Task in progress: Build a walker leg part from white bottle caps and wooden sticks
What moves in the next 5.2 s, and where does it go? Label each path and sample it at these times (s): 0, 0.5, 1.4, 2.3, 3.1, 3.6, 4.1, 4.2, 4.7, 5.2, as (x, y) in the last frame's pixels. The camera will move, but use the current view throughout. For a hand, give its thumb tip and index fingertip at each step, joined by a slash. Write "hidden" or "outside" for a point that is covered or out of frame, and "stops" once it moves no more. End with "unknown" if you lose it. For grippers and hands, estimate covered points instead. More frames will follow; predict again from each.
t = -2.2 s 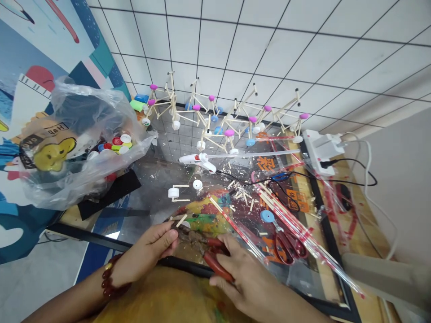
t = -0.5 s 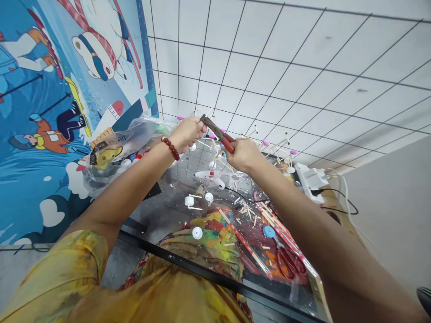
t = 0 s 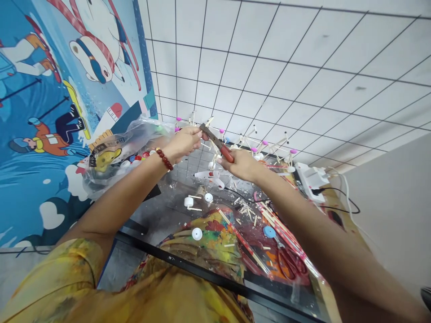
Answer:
red-handled pliers: (218, 144) (218, 151) (219, 141) (225, 151) (220, 225) (245, 229) (250, 229) (249, 228) (254, 230) (254, 230)
long wooden stick: (201, 131) (204, 139) (202, 130) (173, 172) (166, 189) (163, 194) stops
short wooden stick piece: hidden hidden hidden (195, 132) (197, 203) (195, 194) (196, 206) (198, 209) (207, 218) (206, 206)
left hand: (201, 134)/(206, 141) (204, 140)/(207, 147) (203, 130)/(206, 138) (195, 141)/(195, 149) (206, 197)/(202, 203) (195, 185)/(196, 186) (196, 198)/(192, 199) (199, 200)/(196, 202) (209, 213)/(208, 215) (184, 211)/(191, 189)
right hand: (219, 160)/(227, 168) (216, 170)/(225, 177) (222, 159)/(225, 163) (219, 178)/(220, 186) (226, 240)/(228, 246) (242, 234)/(251, 234) (247, 232)/(251, 222) (248, 232)/(252, 222) (206, 219)/(206, 225) (207, 207)/(206, 210)

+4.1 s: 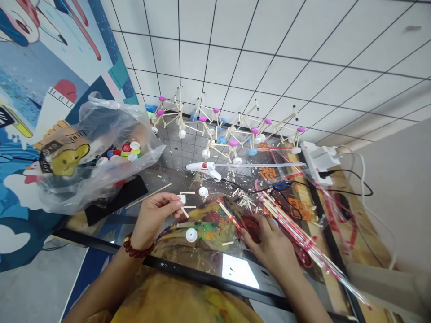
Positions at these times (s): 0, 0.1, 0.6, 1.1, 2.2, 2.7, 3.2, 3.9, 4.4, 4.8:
short wooden stick piece: (185, 212) (187, 214) (199, 223) (200, 204) (197, 202) (197, 198) stops
left hand: (183, 202)/(179, 202) (187, 204)/(185, 205) (200, 217)/(200, 219) (174, 212)/(181, 186) (175, 206)/(183, 191) (177, 206)/(183, 191) (177, 208)/(182, 189) stops
right hand: (246, 228)/(250, 216) (247, 228)/(251, 216) (198, 224)/(198, 230) (200, 205)/(199, 208) (201, 210)/(197, 201) (201, 206)/(197, 201) (202, 205)/(198, 201) (200, 205)/(196, 202) (200, 205)/(197, 199) (199, 205)/(196, 202)

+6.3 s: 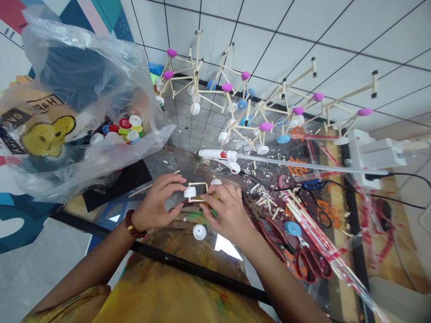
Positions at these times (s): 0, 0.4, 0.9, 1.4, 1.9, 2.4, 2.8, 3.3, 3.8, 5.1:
left hand: (180, 202)/(187, 191) (183, 199)/(189, 190) (182, 197)/(189, 192) (181, 198)/(188, 189) (182, 201)/(190, 180) (185, 203)/(192, 179) (184, 202)/(191, 179) (184, 202)/(192, 180) (185, 202)/(192, 180) (144, 201)/(147, 217)
right hand: (205, 203)/(202, 198) (205, 201)/(202, 202) (204, 202)/(201, 202) (216, 199)/(212, 194) (222, 203)/(212, 197) (220, 201)/(208, 191) (215, 199)/(209, 196) (217, 199)/(208, 192) (214, 198)/(207, 191) (236, 206)/(228, 200)

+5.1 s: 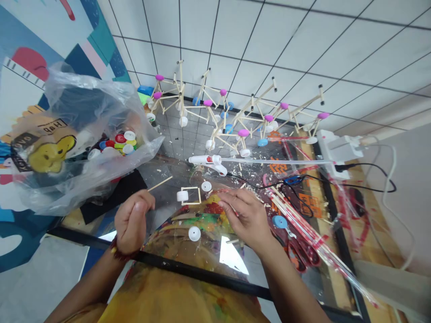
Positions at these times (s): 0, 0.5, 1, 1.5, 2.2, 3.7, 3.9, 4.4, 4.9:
white bottle cap: (206, 186) (206, 186) (212, 187) (166, 233) hidden hidden hidden hidden hidden
white hot glue gun: (209, 161) (209, 161) (209, 161) (209, 161) (210, 168) (224, 187) (224, 187) (223, 186) (224, 190)
left hand: (139, 202)/(143, 218) (193, 242)/(180, 260) (178, 248)/(174, 272) (164, 235)/(170, 221) (164, 215)/(165, 200) (171, 210)/(175, 198) stops
right hand: (223, 202)/(215, 198) (213, 215)/(208, 214) (216, 191)/(213, 193) (196, 229)/(193, 229) (210, 175)/(213, 172) (222, 192)/(226, 201) (222, 191)/(227, 200) (221, 191)/(223, 197) (223, 195)/(225, 202)

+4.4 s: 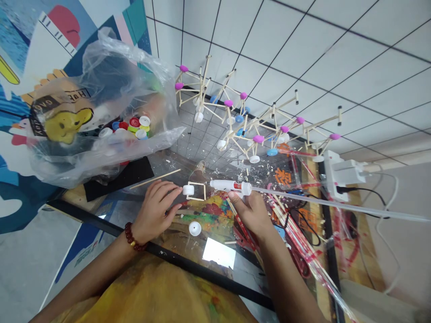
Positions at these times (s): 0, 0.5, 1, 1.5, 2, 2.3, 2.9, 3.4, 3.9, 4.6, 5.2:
white hot glue gun: (232, 187) (233, 191) (237, 200) (233, 205) (233, 204) (233, 203) (234, 204) (233, 205) (238, 202) (228, 185) (233, 184)
right hand: (230, 191)/(228, 197) (231, 195)/(230, 202) (234, 206)/(229, 206) (230, 210)/(230, 218) (230, 208)/(238, 223) (230, 209)/(238, 222) (231, 209)/(239, 223) (230, 210)/(246, 228) (234, 207)/(236, 216) (225, 190)/(236, 203) (230, 189)/(235, 199)

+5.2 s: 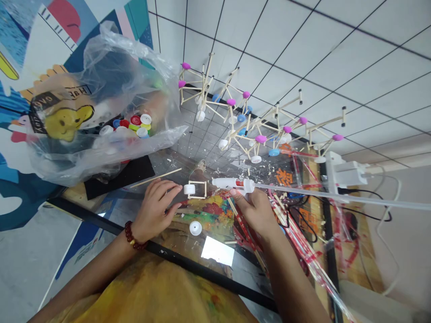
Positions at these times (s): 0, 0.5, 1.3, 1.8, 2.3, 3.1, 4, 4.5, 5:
white bottle-cap wheel with stick fork: (191, 189) (191, 189) (191, 189) (192, 189) (192, 189) (194, 195) (192, 196) (191, 209) (176, 208)
white hot glue gun: (235, 184) (249, 166) (235, 167) stops
left hand: (177, 201)/(184, 189) (177, 202)/(183, 189) (188, 205)/(193, 172) (195, 200)/(203, 173) (196, 197)/(203, 173) (200, 209)/(203, 174) (197, 204)/(202, 177) (197, 223)/(200, 180) (180, 224)/(180, 173)
right hand: (231, 189)/(236, 200) (242, 173)/(239, 170) (235, 184)/(237, 173) (222, 195)/(207, 188) (222, 195)/(204, 188) (223, 195)/(207, 188) (204, 209)/(190, 203) (204, 210)/(189, 206) (222, 205)/(219, 188)

